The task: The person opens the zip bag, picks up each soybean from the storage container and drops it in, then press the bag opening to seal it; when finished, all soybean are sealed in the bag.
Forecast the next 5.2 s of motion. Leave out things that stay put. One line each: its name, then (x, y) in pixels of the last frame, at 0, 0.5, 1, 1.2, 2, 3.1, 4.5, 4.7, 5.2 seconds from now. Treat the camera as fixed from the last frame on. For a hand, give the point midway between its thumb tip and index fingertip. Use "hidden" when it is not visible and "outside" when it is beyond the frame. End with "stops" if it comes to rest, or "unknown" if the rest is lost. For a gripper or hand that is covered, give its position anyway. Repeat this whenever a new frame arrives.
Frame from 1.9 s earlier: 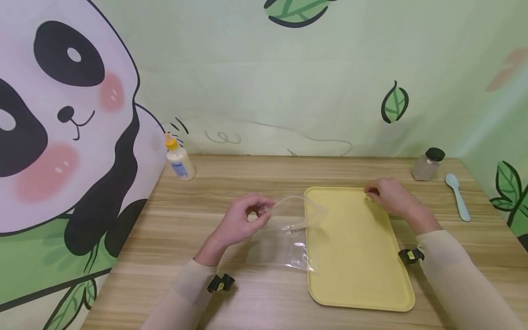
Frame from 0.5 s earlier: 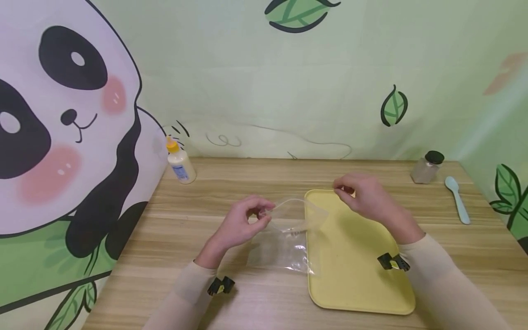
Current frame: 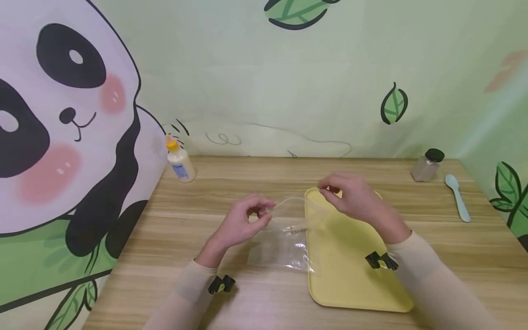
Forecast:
soybean: (319, 189) (303, 199) hidden hidden hidden hidden hidden hidden hidden
right hand: (313, 189) (298, 198) (302, 199) (307, 195) (331, 186) (352, 188) (365, 198) stops

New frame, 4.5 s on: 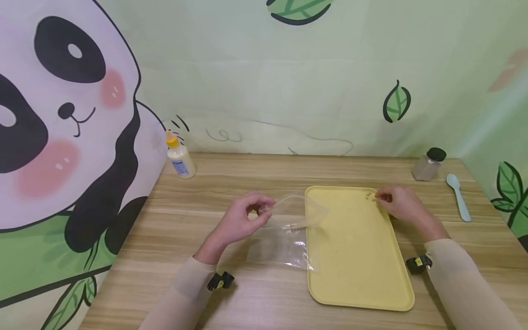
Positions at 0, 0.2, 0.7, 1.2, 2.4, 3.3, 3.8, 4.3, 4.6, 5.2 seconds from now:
soybean: (376, 197) (376, 197) (377, 198) (376, 198) (379, 194) (363, 189) (345, 191) (329, 195) (319, 198) (306, 201)
right hand: (365, 197) (366, 197) (365, 197) (365, 197) (366, 192) (353, 189) (338, 191) (322, 194) (314, 197) (301, 201)

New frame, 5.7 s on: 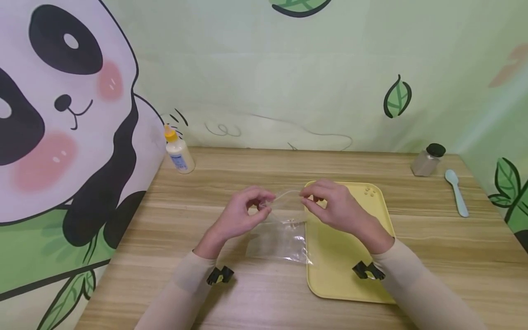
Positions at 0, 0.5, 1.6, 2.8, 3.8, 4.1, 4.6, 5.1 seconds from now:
right hand: (296, 197) (304, 192) (337, 178) (356, 188) (355, 190) (355, 190) stops

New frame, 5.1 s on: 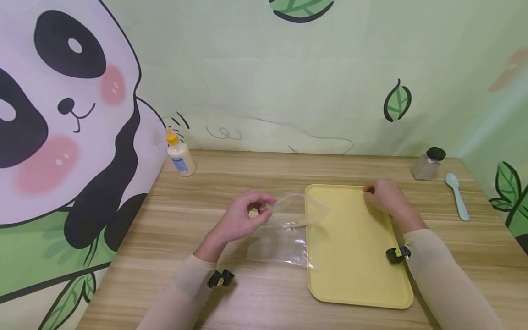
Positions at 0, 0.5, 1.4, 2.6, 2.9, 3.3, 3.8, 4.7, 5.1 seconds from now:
soybean: (365, 191) (358, 184) (338, 184) (306, 198) hidden hidden hidden hidden hidden
right hand: (354, 189) (349, 184) (330, 184) (300, 197) (302, 197) (305, 193) (317, 184) (339, 178) (348, 180)

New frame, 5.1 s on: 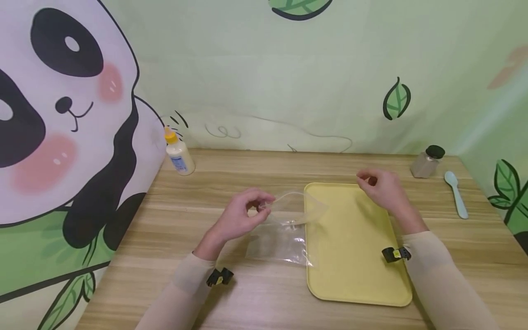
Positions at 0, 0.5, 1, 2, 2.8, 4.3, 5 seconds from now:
soybean: hidden hidden hidden hidden (371, 192) (360, 187) (343, 183)
right hand: (347, 178) (354, 184) (359, 189) (360, 190) (362, 193) (352, 186) (336, 183)

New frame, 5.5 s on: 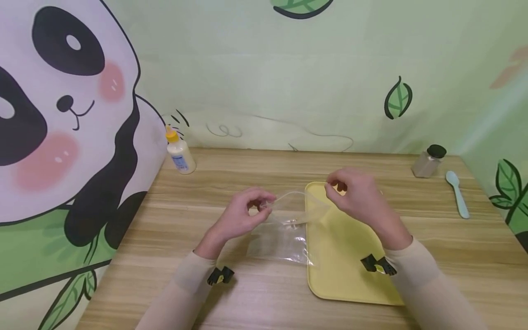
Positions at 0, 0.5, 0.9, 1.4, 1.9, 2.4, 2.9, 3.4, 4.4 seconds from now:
soybean: (326, 185) (307, 193) (300, 196) hidden hidden hidden hidden hidden hidden
right hand: (320, 185) (302, 193) (295, 196) (300, 194) (313, 188) (330, 182) (343, 181) (355, 183) (367, 190)

